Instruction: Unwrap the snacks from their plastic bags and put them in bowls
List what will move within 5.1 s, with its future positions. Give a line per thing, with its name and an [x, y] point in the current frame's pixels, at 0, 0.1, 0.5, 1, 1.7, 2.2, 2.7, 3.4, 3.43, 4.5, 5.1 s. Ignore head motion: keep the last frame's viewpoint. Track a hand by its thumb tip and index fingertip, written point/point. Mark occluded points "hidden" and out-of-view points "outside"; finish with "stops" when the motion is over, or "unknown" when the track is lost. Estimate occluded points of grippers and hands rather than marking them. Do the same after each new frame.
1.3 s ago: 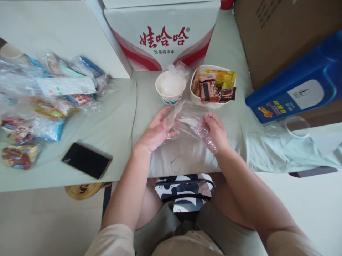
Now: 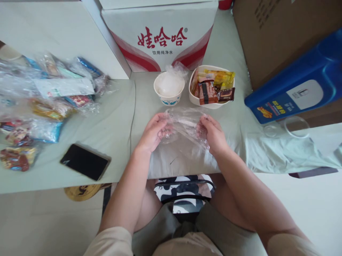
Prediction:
clear plastic bag: [184, 127] [185, 127] [183, 127] [182, 130] [181, 133] [180, 133] [179, 129] [183, 120] [183, 123] [180, 133] [169, 132]
left hand: [169, 120]/[167, 118] [171, 122]/[168, 118] [167, 118]/[166, 120] [169, 120]/[166, 121] [170, 121]/[168, 123] [171, 121]/[169, 124] [154, 110]/[155, 118] [154, 116]/[149, 103] [159, 119]/[152, 105] [147, 119]/[145, 123] [153, 122]/[149, 128]
right hand: [198, 116]/[202, 124] [197, 117]/[201, 124] [195, 119]/[199, 126] [192, 122]/[195, 127] [188, 128]/[189, 132] [186, 131]/[188, 135] [198, 118]/[197, 124] [210, 113]/[209, 108] [209, 114]/[208, 109] [219, 115]/[218, 113] [190, 132]/[187, 129]

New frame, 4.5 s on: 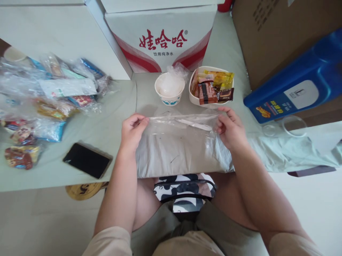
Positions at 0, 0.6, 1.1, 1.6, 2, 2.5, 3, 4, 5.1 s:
clear plastic bag: [181, 132] [170, 131] [166, 151] [175, 175] [172, 148] [170, 127] [171, 133] [171, 133] [173, 137]
left hand: [148, 119]/[146, 123] [154, 121]/[150, 127] [144, 116]/[141, 123] [162, 121]/[161, 123] [162, 117]/[169, 120] [132, 108]/[156, 111] [169, 128]/[172, 123] [171, 130]/[170, 123] [169, 127]/[167, 124]
right hand: [218, 114]/[218, 112] [190, 131]/[187, 128] [186, 161]/[192, 164] [175, 154]/[180, 155] [187, 130]/[190, 135] [186, 128]/[189, 135] [181, 132]/[183, 134] [182, 132]/[183, 132] [185, 129]/[182, 126]

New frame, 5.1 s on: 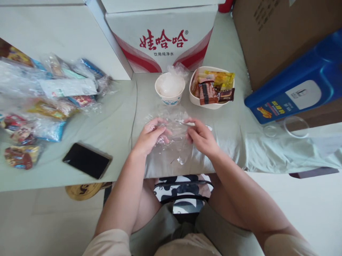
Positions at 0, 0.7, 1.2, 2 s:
clear plastic bag: [174, 137] [177, 143] [184, 133] [196, 140]
left hand: [170, 127]/[167, 125] [160, 132]/[165, 132] [168, 134]/[163, 131] [180, 131]/[178, 130]
right hand: [186, 130]/[183, 126] [199, 126]/[199, 138] [190, 128]/[198, 110] [217, 129]/[211, 140]

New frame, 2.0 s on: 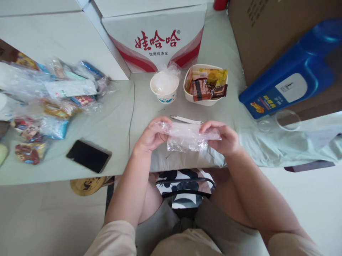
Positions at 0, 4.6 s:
clear plastic bag: [69, 87] [170, 121]
white snack packets: [72, 89] [173, 124]
left hand: [171, 126]/[170, 126] [170, 114]/[173, 117]
right hand: [205, 124]/[202, 135] [183, 136]/[181, 117]

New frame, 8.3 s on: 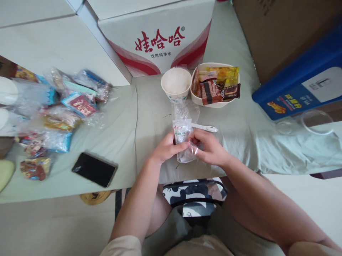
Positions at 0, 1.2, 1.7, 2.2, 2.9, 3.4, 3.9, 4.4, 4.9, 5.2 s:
clear plastic bag: [185, 132] [186, 133] [192, 144] [192, 150] [193, 135] [155, 115] [154, 117] [182, 136] [183, 145] [181, 146]
white snack packets: [184, 139] [185, 140] [189, 151] [191, 151] [196, 135] [154, 115] [153, 116] [183, 132] [185, 140] [182, 140]
white craft knife: [202, 127] [202, 127] [202, 127] [202, 127] [201, 120] [200, 117] [190, 127] [209, 116] stops
left hand: [192, 144]/[188, 133] [191, 142]/[190, 134] [192, 156]/[196, 146] [195, 151]/[195, 141] [197, 135]/[193, 127] [152, 114]/[151, 109] [156, 119]/[149, 110] [176, 127]/[165, 115] [172, 132]/[171, 127] [169, 125]/[167, 132]
right hand: [187, 147]/[190, 146] [190, 146]/[190, 147] [196, 136]/[200, 120] [194, 142]/[190, 145] [203, 141]/[191, 140] [202, 122]/[200, 125] [194, 129]/[191, 136] [194, 140]/[188, 128] [193, 145]/[186, 144] [190, 147]/[180, 134]

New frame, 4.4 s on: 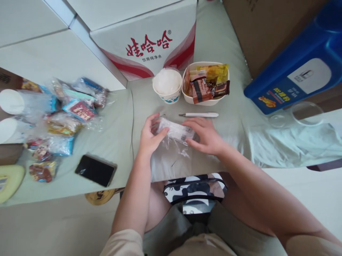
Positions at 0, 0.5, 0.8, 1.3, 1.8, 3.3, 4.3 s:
clear plastic bag: [174, 135] [177, 143] [175, 145] [165, 141] [168, 138] [168, 136] [165, 146]
white snack packets: [174, 131] [177, 138] [175, 139] [193, 117] [212, 88] [208, 80] [208, 80]
left hand: [168, 126]/[158, 116] [165, 131]/[164, 127] [162, 125]/[161, 132] [142, 120]/[143, 124] [144, 119]/[142, 124] [141, 120]/[140, 126] [155, 125]/[156, 127]
right hand: [186, 138]/[180, 127] [185, 143]/[179, 143] [184, 146]/[174, 133] [189, 121]/[186, 117] [218, 81]/[211, 85] [225, 87]/[220, 105] [177, 132]/[181, 132]

